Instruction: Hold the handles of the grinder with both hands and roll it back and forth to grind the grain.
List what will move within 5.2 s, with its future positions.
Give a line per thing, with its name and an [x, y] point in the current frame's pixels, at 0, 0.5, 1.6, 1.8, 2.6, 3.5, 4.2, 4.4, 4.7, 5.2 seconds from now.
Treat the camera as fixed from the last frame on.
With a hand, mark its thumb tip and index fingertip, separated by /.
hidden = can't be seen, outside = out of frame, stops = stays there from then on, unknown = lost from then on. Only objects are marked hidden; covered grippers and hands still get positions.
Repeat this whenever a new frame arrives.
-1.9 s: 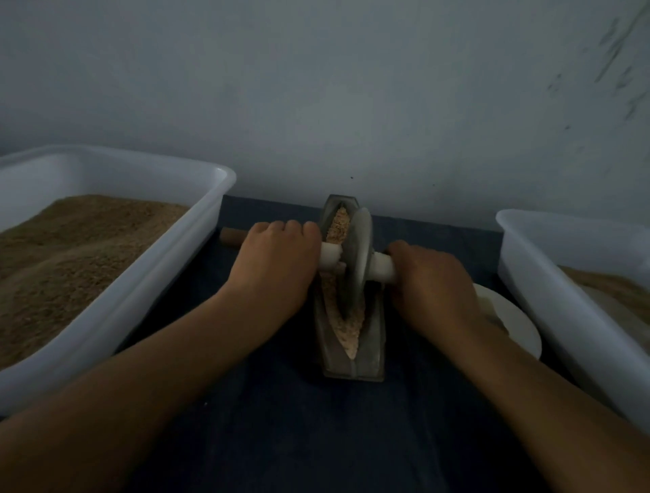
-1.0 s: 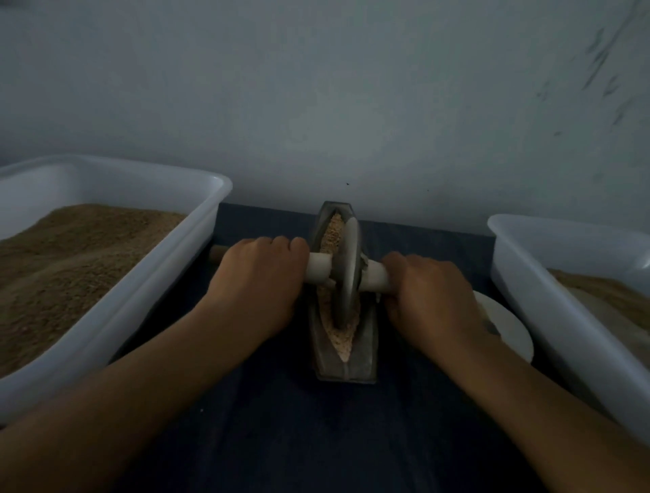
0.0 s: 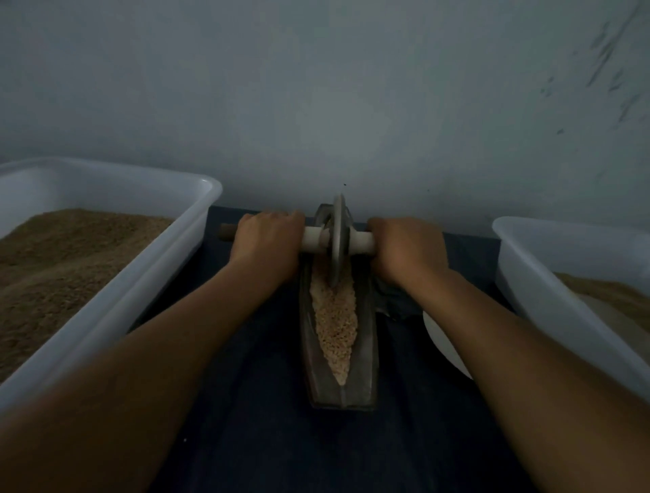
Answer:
metal grinding wheel with handles: [338, 241] [354, 293] [342, 262] [350, 287] [346, 241] [341, 274] [341, 257] [344, 278] [341, 287] [338, 243]
left hand: [294, 244]/[294, 227] [293, 297]/[295, 273] [292, 262]/[292, 246] [293, 295]/[295, 271] [298, 241]/[301, 215] [290, 281]/[293, 260] [292, 256]/[294, 242] [294, 282]/[295, 262] [292, 299]/[291, 278] [291, 246]/[292, 228]
right hand: [370, 251]/[371, 240] [394, 319]/[404, 308] [377, 279]/[384, 269] [387, 309]/[393, 301] [367, 252]/[369, 235] [392, 286]/[392, 283] [380, 273]/[385, 264] [392, 299]/[395, 291] [394, 306]/[396, 298] [370, 249]/[371, 237]

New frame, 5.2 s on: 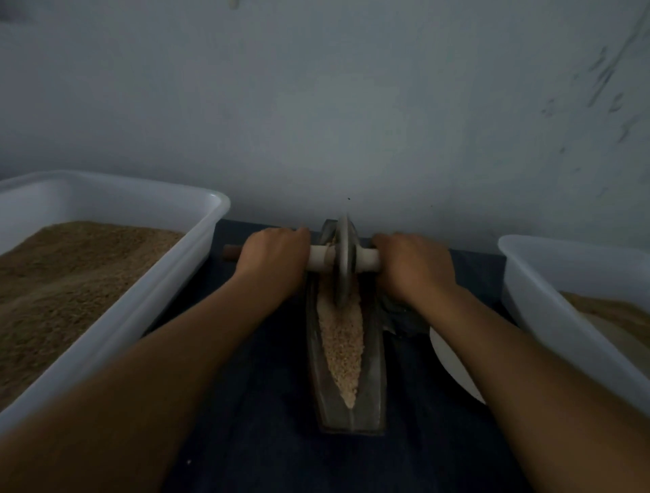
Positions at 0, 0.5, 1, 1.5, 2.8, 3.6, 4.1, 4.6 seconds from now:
metal grinding wheel with handles: [344, 259] [348, 278] [352, 307] [345, 253] [347, 258] [355, 310] [348, 260] [345, 279]
left hand: [298, 262]/[299, 243] [297, 278]/[297, 262] [300, 317]/[298, 292] [297, 251]/[300, 234] [298, 265]/[310, 214] [308, 317]/[313, 283] [297, 257]/[298, 247] [295, 285]/[298, 265]
right hand: [376, 266]/[377, 254] [381, 291]/[389, 282] [399, 325]/[403, 315] [375, 263]/[371, 249] [373, 265]/[375, 250] [400, 344]/[405, 325] [378, 269]/[380, 255] [385, 291]/[390, 281]

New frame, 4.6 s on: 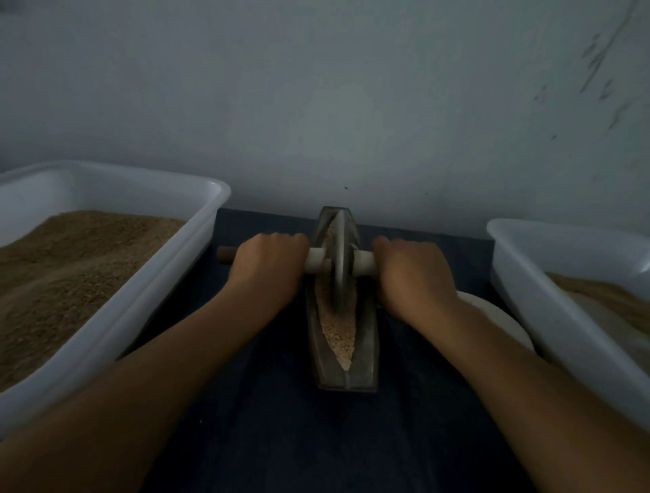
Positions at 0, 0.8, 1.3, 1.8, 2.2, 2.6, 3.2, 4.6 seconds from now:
metal grinding wheel with handles: [341, 261] [339, 255] [341, 254] [351, 286] [342, 258] [343, 241] [344, 281] [345, 281]
left hand: [294, 267]/[296, 248] [300, 256]/[306, 235] [298, 251]/[299, 242] [300, 285]/[302, 269] [297, 273]/[299, 245] [296, 242]/[296, 227] [293, 285]/[287, 270] [287, 298]/[285, 269]
right hand: [379, 272]/[384, 262] [379, 267]/[383, 259] [375, 268]/[379, 254] [392, 317]/[390, 293] [378, 271]/[385, 262] [370, 251]/[373, 241] [389, 300]/[394, 288] [391, 304]/[390, 285]

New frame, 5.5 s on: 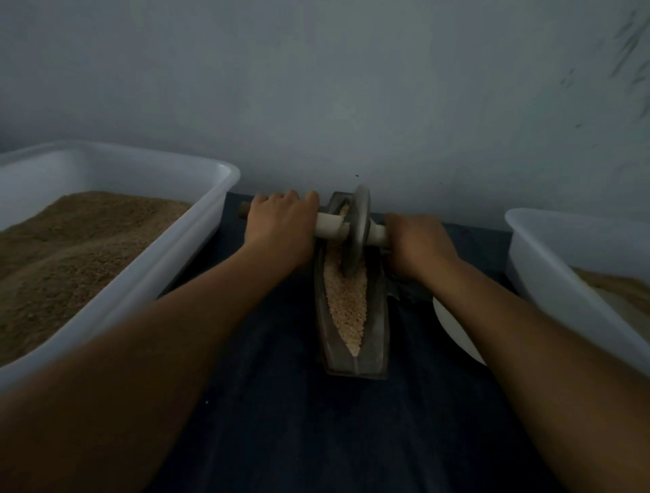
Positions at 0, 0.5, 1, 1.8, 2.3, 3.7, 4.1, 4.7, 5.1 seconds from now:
metal grinding wheel with handles: [359, 230] [358, 267] [354, 252] [354, 259] [360, 261] [355, 261] [349, 228] [362, 272] [353, 254]
left hand: [307, 237]/[307, 211] [306, 289]/[301, 251] [304, 273]/[306, 229] [307, 268]/[300, 244] [305, 277]/[306, 244] [300, 270]/[300, 247] [303, 231]/[305, 207] [305, 285]/[306, 256] [301, 267]/[302, 244]
right hand: [384, 248]/[387, 232] [395, 288]/[400, 276] [396, 270]/[396, 255] [394, 281]/[396, 266] [395, 288]/[397, 270] [399, 280]/[404, 271] [384, 235]/[387, 218] [412, 302]/[417, 291] [399, 272]/[407, 267]

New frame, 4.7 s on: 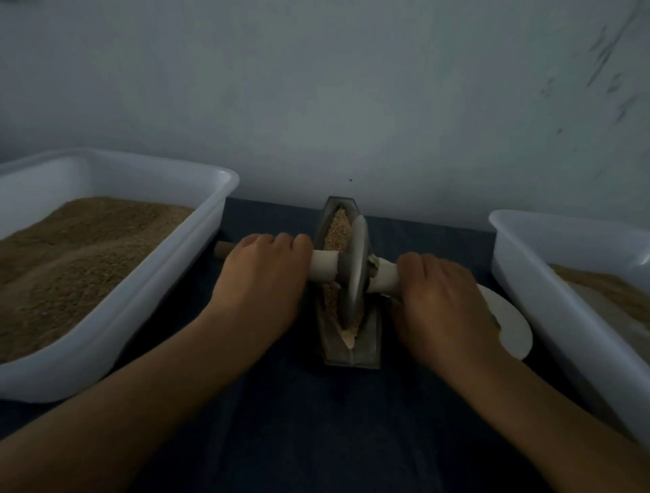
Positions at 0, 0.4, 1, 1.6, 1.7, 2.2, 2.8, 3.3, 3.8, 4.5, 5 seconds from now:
metal grinding wheel with handles: [355, 269] [347, 254] [349, 241] [355, 269] [352, 262] [352, 229] [349, 270] [349, 240] [350, 241] [348, 269] [351, 229]
left hand: [302, 282]/[304, 256] [298, 267]/[300, 244] [303, 244]/[301, 226] [305, 278]/[301, 253] [302, 274]/[300, 249] [308, 220]/[312, 205] [300, 284]/[300, 264] [304, 241]/[308, 222] [304, 241]/[307, 224] [298, 291]/[302, 260] [306, 231]/[312, 211]
right hand: [403, 297]/[407, 287] [391, 270]/[398, 265] [378, 255]/[388, 245] [399, 296]/[403, 282] [394, 283]/[398, 274] [373, 242]/[377, 226] [393, 292]/[398, 275] [383, 254]/[391, 245] [378, 253]/[384, 240] [392, 287]/[396, 272] [371, 242]/[376, 229]

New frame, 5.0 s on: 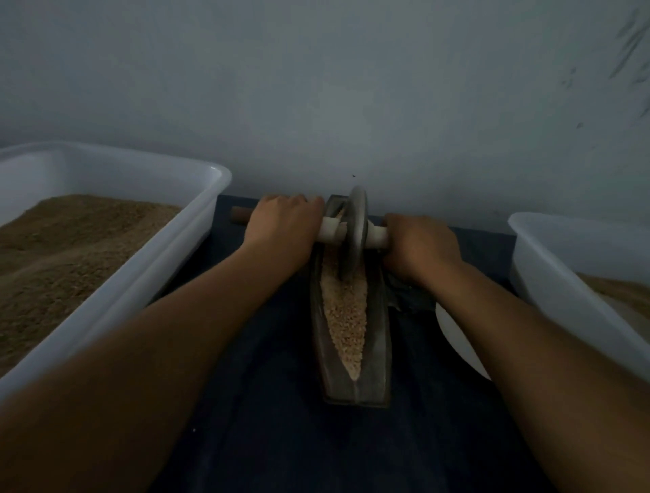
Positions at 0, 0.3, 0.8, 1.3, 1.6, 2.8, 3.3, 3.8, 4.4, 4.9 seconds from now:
metal grinding wheel with handles: [355, 233] [356, 245] [358, 285] [354, 236] [350, 235] [352, 229] [353, 254] [356, 288] [349, 230] [356, 254]
left hand: [306, 235]/[311, 213] [305, 250]/[307, 228] [300, 313]/[316, 267] [301, 235]/[308, 221] [299, 237]/[303, 223] [304, 237]/[310, 201] [302, 266]/[305, 241] [300, 317]/[303, 267] [301, 235]/[302, 215] [305, 262]/[307, 241]
right hand: [377, 248]/[383, 232] [382, 259]/[389, 248] [405, 310]/[409, 286] [381, 252]/[389, 236] [380, 247]/[386, 233] [380, 241]/[384, 225] [402, 269]/[402, 261] [412, 315]/[412, 295] [381, 240]/[383, 231] [384, 271]/[395, 261]

